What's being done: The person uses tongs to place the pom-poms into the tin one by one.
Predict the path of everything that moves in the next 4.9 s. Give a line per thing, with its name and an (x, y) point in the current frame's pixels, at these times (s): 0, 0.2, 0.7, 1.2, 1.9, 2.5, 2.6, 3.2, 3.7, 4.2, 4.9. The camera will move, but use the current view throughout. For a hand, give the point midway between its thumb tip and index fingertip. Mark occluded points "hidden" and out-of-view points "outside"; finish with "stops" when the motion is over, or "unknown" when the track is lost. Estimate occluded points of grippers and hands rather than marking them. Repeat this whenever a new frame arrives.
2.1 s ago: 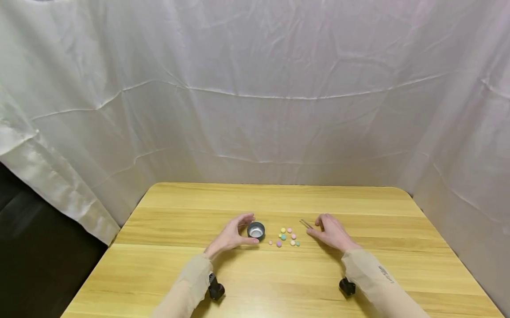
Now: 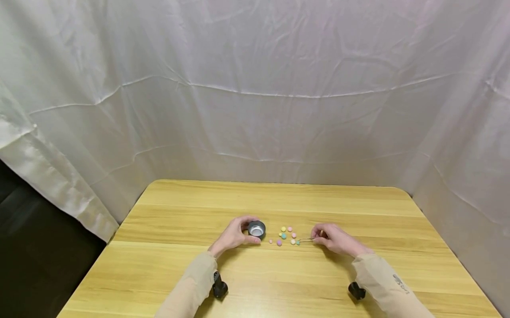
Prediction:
small metal tongs: (309, 239) (308, 239) (307, 239) (308, 238) (308, 238) (300, 226) (296, 224) (277, 221) (271, 223) (271, 223) (281, 223)
small green pom-pom: (298, 242) (298, 242) (298, 242) (298, 243) (299, 242) (289, 229) (285, 227) (267, 223) (261, 226) (260, 227) (258, 229)
right hand: (314, 240) (313, 240) (312, 239) (313, 239) (312, 238) (305, 227) (300, 224) (282, 222) (275, 223) (274, 223) (284, 225)

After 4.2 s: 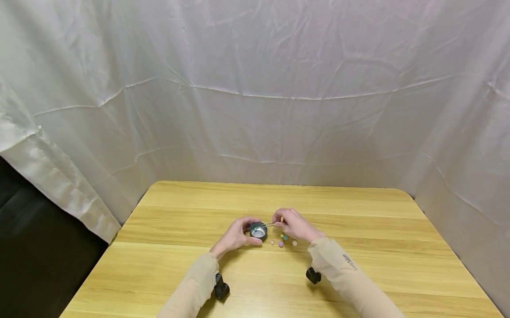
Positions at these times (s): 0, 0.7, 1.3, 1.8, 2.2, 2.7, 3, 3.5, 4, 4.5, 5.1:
small metal tongs: (273, 224) (282, 224) (298, 226) (307, 232) (307, 235) (306, 235) (305, 235) (305, 235) (305, 234) (305, 232) (302, 229)
pink pom-pom: (295, 236) (295, 236) (295, 236) (295, 236) (295, 236) (295, 236) (295, 236) (296, 236) (295, 234) (293, 232) (290, 228)
right hand: (275, 225) (286, 226) (301, 227) (311, 233) (312, 238) (311, 238) (311, 238) (312, 238) (311, 236) (311, 233) (305, 229)

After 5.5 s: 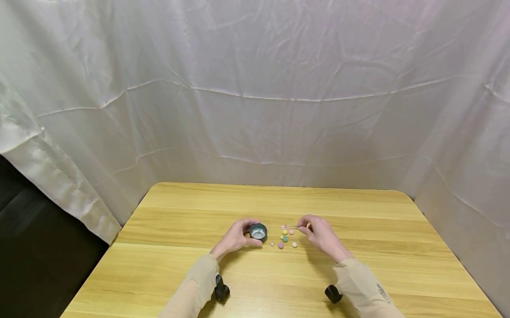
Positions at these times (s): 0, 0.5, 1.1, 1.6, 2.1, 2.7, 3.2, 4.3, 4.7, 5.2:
small metal tongs: (296, 227) (291, 224) (286, 224) (285, 226) (284, 228) stops
pink pom-pom: (284, 227) (279, 224) (274, 224) (273, 226) (272, 228) stops
right hand: (301, 229) (295, 226) (291, 225) (289, 226) (288, 228) stops

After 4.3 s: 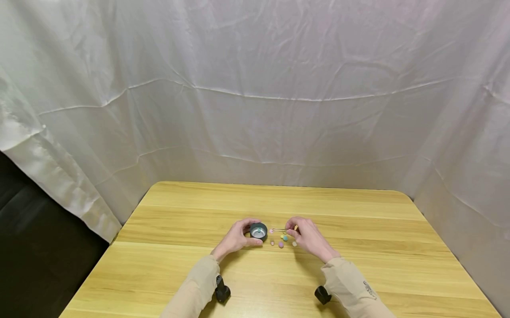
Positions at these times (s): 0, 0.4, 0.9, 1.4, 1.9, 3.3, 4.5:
small metal tongs: (284, 230) (285, 230) (285, 230) (280, 230) (275, 229) (301, 229) (297, 229)
pink pom-pom: (272, 230) (273, 230) (273, 231) (268, 232) (263, 231) (256, 231) (256, 231)
right hand: (288, 231) (289, 230) (290, 231) (285, 232) (279, 231) (305, 232) (300, 232)

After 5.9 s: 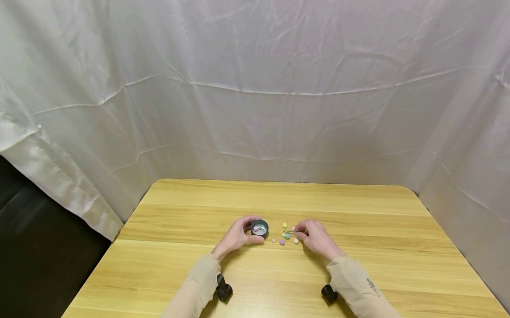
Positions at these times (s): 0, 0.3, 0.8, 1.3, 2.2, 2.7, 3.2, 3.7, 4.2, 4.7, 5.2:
small metal tongs: (292, 231) (292, 232) (292, 231) (293, 229) (296, 228) (298, 233) (298, 233) (301, 229) (309, 226) (316, 227) (318, 227)
teal pom-pom: (288, 236) (288, 236) (288, 236) (288, 236) (288, 236) (288, 236) (288, 235) (291, 230) (298, 227) (305, 226) (308, 230)
right hand: (297, 234) (296, 233) (296, 233) (295, 231) (300, 232) (301, 236) (303, 234) (304, 231) (313, 228) (319, 229) (322, 230)

